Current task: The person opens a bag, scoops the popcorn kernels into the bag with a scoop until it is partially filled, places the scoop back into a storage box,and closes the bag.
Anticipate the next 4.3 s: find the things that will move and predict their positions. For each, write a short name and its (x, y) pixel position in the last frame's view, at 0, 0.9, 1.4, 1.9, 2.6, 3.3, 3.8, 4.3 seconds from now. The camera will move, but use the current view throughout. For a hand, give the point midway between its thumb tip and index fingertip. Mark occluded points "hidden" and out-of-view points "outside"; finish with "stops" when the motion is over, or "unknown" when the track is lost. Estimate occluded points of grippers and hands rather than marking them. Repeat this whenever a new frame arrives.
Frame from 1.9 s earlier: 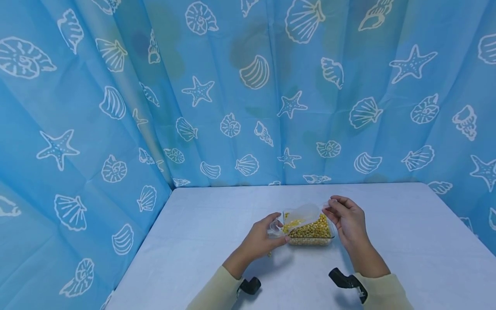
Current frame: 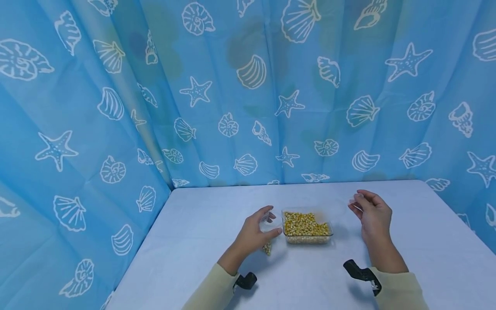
translucent plastic scoop: (331, 213) (320, 218) (316, 220) (315, 219) (313, 218) (313, 214) (314, 213) (314, 208)
right hand: (356, 189) (341, 198) (338, 203) (335, 207) (336, 209) (340, 202) (344, 199) (346, 194)

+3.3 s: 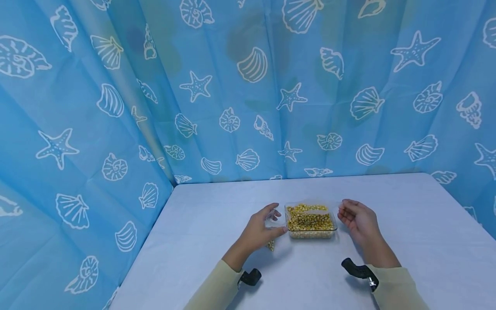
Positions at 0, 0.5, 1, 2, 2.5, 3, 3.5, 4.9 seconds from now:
right hand: (343, 197) (347, 194) (350, 189) (339, 190) (334, 190) (336, 189) (334, 190) (332, 186)

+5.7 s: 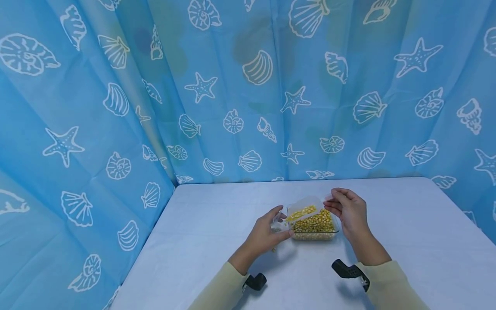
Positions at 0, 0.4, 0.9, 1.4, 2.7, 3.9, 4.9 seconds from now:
translucent plastic scoop: (305, 210) (305, 210) (307, 210) (304, 208) (323, 208) (331, 209) (329, 216)
left hand: (291, 215) (291, 215) (290, 214) (289, 212) (278, 203) (290, 216) (287, 212)
right hand: (332, 188) (332, 189) (333, 188) (330, 185) (352, 184) (339, 183) (346, 193)

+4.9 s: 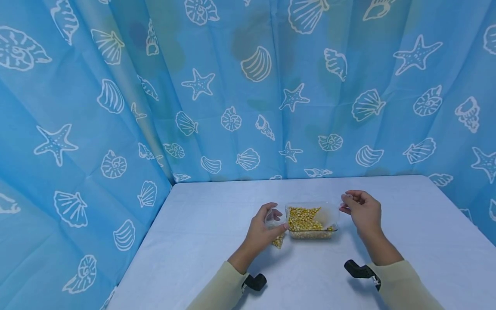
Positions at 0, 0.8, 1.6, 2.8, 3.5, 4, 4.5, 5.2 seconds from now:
translucent plastic scoop: (328, 214) (322, 219) (321, 219) (316, 215) (318, 214) (322, 210) (323, 207) (320, 205)
right hand: (345, 192) (343, 205) (345, 208) (347, 204) (346, 203) (352, 198) (351, 194) (350, 192)

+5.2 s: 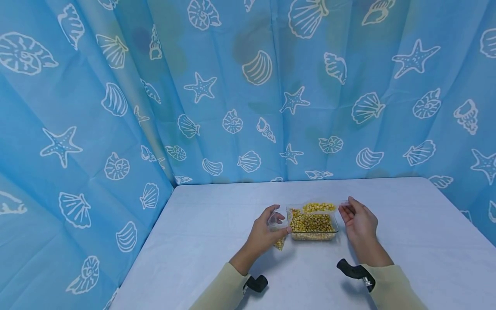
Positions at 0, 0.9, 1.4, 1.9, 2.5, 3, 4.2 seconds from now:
translucent plastic scoop: (321, 207) (318, 205) (318, 203) (314, 202) (309, 205) stops
right hand: (350, 193) (348, 193) (347, 189) (343, 186) (335, 188) (333, 186) (331, 186)

